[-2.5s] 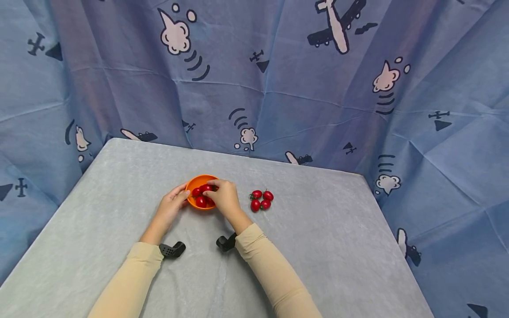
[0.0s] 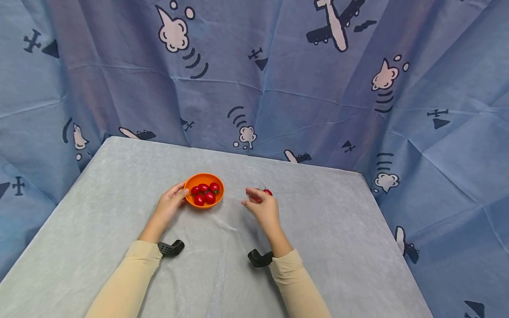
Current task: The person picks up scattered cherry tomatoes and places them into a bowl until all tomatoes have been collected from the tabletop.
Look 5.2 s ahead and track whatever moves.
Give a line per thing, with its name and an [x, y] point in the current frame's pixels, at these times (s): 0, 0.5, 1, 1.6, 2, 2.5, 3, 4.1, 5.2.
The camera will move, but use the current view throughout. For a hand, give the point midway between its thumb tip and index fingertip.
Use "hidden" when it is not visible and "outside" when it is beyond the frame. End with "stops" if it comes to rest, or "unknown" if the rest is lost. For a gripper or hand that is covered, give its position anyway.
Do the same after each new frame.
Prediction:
right hand: [252, 195] [265, 197] [274, 199] [276, 200] [276, 201] [276, 201] [275, 202] [267, 203] [269, 204]

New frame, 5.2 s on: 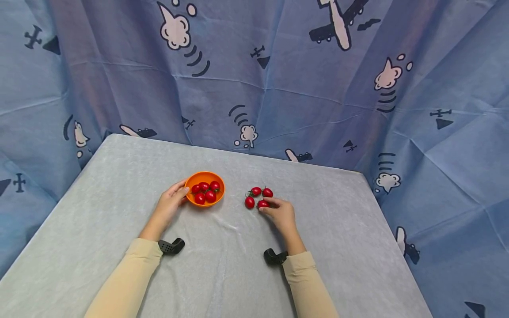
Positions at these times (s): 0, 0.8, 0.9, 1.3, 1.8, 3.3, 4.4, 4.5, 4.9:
red cherry tomato: [262, 205] [259, 202] [257, 202] [250, 197] [242, 196] [217, 185] [206, 187] stops
right hand: [270, 203] [266, 200] [264, 200] [257, 196] [249, 195] [224, 183] [214, 185] stops

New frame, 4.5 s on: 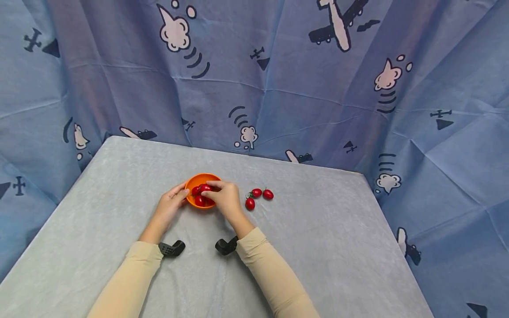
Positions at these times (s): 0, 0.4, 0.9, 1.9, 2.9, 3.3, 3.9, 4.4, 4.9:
right hand: [213, 186] [211, 188] [210, 190] [231, 190] [252, 195] [260, 197] stops

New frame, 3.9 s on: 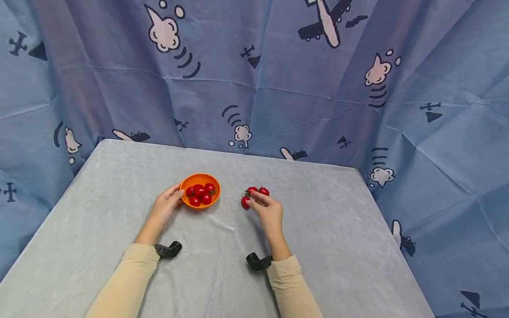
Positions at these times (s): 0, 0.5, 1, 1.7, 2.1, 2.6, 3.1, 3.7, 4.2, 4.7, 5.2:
red cherry tomato: [246, 202] [246, 202] [246, 202] [246, 201] [246, 202] [246, 199] [241, 194] [232, 187] [224, 184] [217, 181] [212, 179]
right hand: [258, 196] [258, 197] [256, 198] [254, 199] [253, 199] [253, 197] [249, 192] [239, 185] [231, 182] [224, 179] [219, 177]

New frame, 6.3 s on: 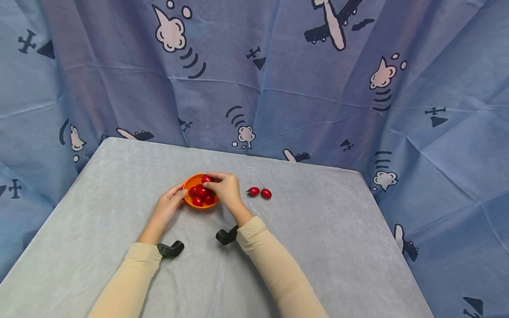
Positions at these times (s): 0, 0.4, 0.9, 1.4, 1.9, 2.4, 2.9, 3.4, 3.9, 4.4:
right hand: [214, 179] [214, 179] [214, 179] [214, 179] [228, 175] [249, 177] [266, 178] [276, 181] [279, 184] [277, 187]

